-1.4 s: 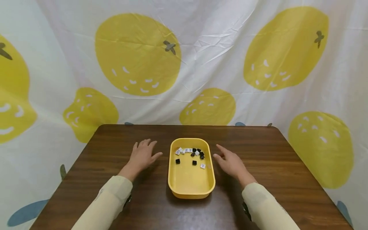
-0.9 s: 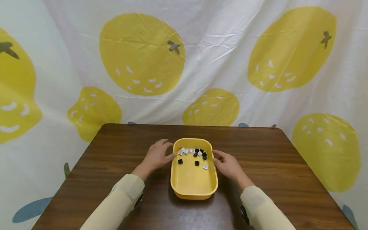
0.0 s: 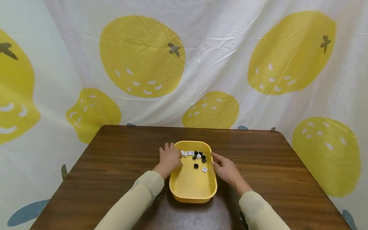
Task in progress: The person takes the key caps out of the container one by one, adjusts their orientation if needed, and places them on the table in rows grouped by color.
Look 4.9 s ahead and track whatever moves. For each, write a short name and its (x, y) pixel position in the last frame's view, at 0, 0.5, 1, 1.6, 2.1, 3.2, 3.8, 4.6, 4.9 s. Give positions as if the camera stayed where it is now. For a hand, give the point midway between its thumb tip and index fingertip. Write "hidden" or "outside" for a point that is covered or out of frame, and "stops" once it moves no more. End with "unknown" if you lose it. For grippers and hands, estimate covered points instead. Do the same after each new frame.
black key cap: hidden hidden (164, 146) (149, 158) (148, 163) stops
left hand: (184, 159) (185, 157) (170, 145) (154, 155) (152, 160) (151, 161) (163, 148) (195, 156) (198, 159)

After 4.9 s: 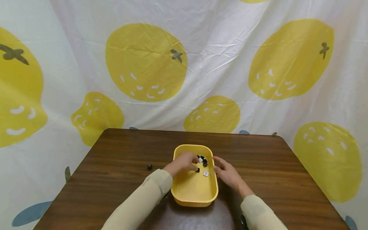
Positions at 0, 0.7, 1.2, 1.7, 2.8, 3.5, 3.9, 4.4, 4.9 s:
black key cap: (197, 170) (198, 169) (197, 162) (187, 151) (142, 161) (146, 166) stops
left hand: (199, 163) (201, 167) (201, 161) (190, 150) (148, 159) (150, 164) (151, 159) (173, 146) (197, 151)

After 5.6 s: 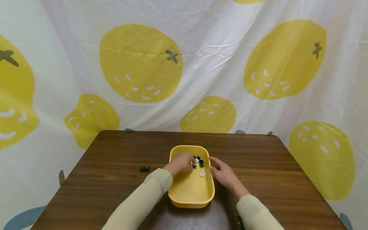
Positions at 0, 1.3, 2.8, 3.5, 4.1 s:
black key cap: (194, 166) (183, 153) (138, 167) stops
left hand: (195, 163) (186, 153) (143, 165) (144, 163) (166, 150)

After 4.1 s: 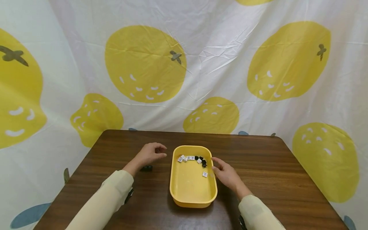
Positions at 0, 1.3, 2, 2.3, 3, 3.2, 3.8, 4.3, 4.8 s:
black key cap: (204, 165) (203, 170) (203, 170) (202, 168) (186, 155) (173, 151) (138, 158) (136, 165) (137, 167)
left hand: (169, 150) (204, 165) (204, 167) (203, 167) (188, 154) (177, 149) (143, 155) (141, 162) (143, 163)

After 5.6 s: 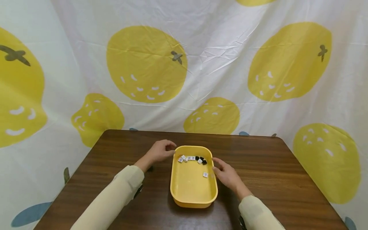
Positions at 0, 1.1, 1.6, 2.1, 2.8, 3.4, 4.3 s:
black key cap: (204, 162) (202, 167) (203, 167) (199, 161) (156, 148) (131, 163) (133, 167)
left hand: (178, 148) (203, 164) (204, 166) (203, 161) (160, 147) (136, 161) (138, 163)

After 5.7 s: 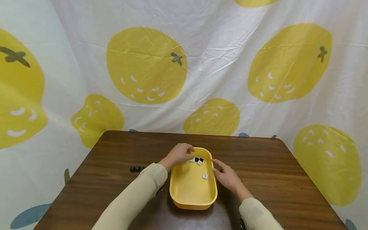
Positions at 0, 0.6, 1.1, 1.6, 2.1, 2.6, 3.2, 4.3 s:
black key cap: (197, 160) (196, 164) (196, 167) (197, 168) (196, 166) (165, 151) (126, 166) hidden
left hand: (195, 151) (195, 161) (197, 164) (198, 166) (198, 164) (168, 150) (133, 163) (161, 148)

